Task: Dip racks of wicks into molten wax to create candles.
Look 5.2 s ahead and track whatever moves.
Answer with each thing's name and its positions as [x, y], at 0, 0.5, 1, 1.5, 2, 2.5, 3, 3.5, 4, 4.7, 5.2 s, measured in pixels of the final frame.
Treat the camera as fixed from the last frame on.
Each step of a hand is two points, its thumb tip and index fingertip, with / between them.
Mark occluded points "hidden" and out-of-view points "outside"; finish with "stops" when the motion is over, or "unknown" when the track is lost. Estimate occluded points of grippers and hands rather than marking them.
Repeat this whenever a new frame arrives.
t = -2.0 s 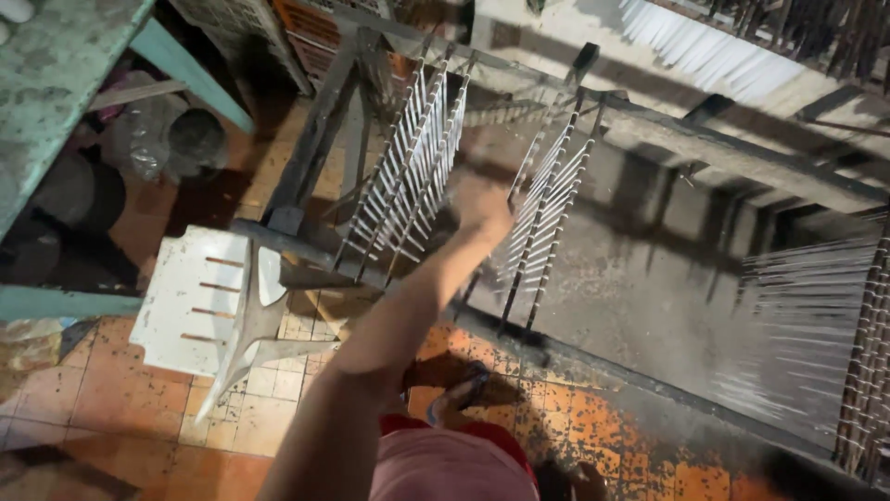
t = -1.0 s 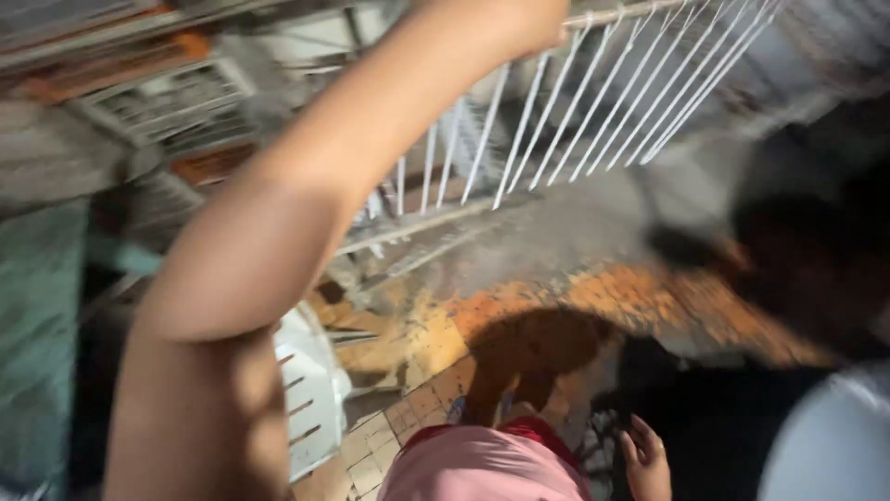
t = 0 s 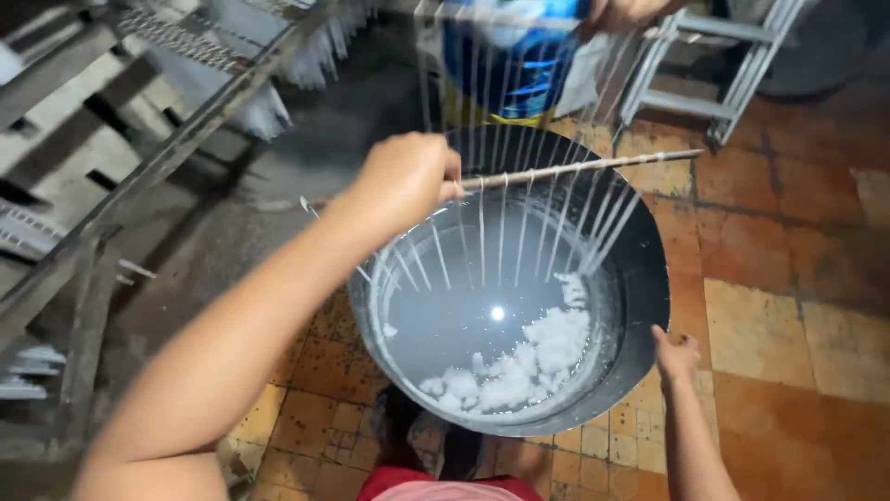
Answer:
wooden rod with hanging wicks: [487, 185] [498, 247] [486, 303] [487, 306] [487, 302] [487, 301] [486, 296] [493, 259] [521, 243] [496, 247] [483, 288]
left hand: [456, 194]/[453, 189] [481, 255]/[474, 253] [470, 308]/[467, 307] [472, 312]/[470, 309] [472, 309]/[469, 307] [470, 306]/[469, 305] [472, 301]/[468, 301] [475, 264]/[472, 263] [494, 245]/[483, 243] [480, 256]/[472, 251] [467, 292]/[464, 292]
right hand: [651, 329]/[683, 336] [654, 330]/[675, 329] [658, 319]/[666, 322] [661, 319]/[668, 325] [660, 315]/[668, 324] [661, 318]/[670, 324] [662, 316]/[669, 322] [658, 324]/[679, 320] [650, 259]/[647, 233] [661, 320]/[712, 333] [659, 313]/[676, 302]

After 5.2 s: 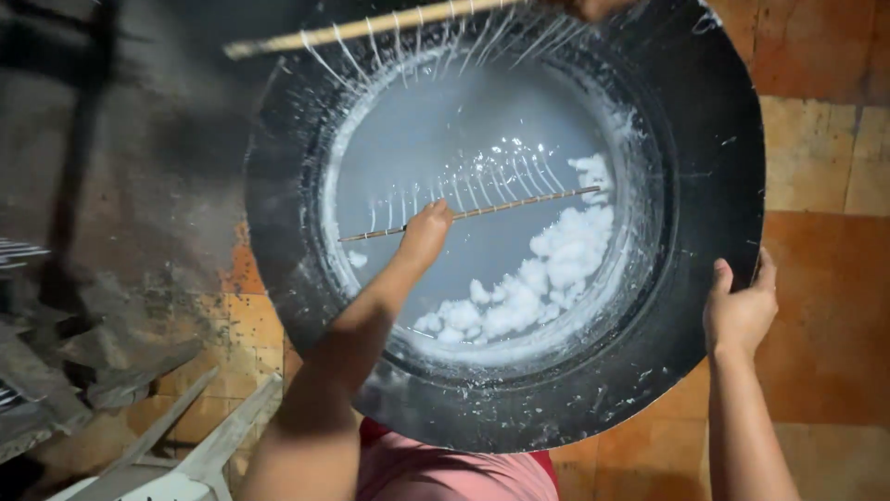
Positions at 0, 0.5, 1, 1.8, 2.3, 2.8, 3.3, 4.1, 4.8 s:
wooden rod with hanging wicks: [470, 214] [473, 223] [470, 220] [464, 211] [483, 376] outside outside outside outside
left hand: [448, 222]/[445, 224] [436, 238]/[444, 235] [444, 227]/[445, 233] [443, 217]/[435, 219] [445, 368]/[426, 355] outside outside outside outside
right hand: [725, 266]/[755, 248] [727, 264]/[748, 258] [727, 262]/[745, 261] [722, 258]/[753, 249] [730, 414]/[760, 372] outside outside outside outside

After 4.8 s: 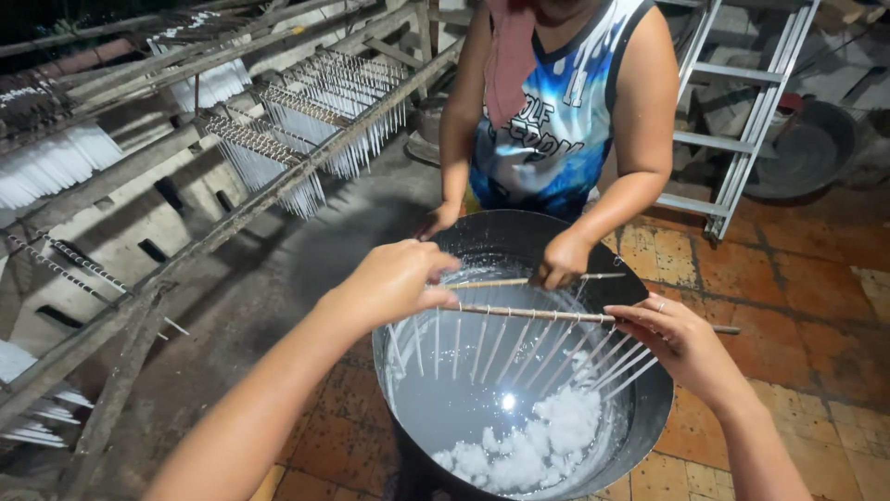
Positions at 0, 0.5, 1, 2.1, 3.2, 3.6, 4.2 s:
wooden rod with hanging wicks: [515, 313] [532, 315] [535, 320] [525, 356] [527, 356] [538, 368] [507, 346]
left hand: [456, 307]/[458, 270] [486, 300]/[482, 286] [500, 321]/[501, 318] [512, 362]/[507, 360] [519, 360]/[509, 358] [527, 372]/[518, 373] [500, 349]/[495, 346]
right hand: [627, 331]/[607, 309] [622, 330]/[613, 318] [619, 334]/[612, 322] [763, 395]/[787, 380] [661, 413]/[698, 409] [660, 395]/[693, 386] [662, 394]/[683, 383]

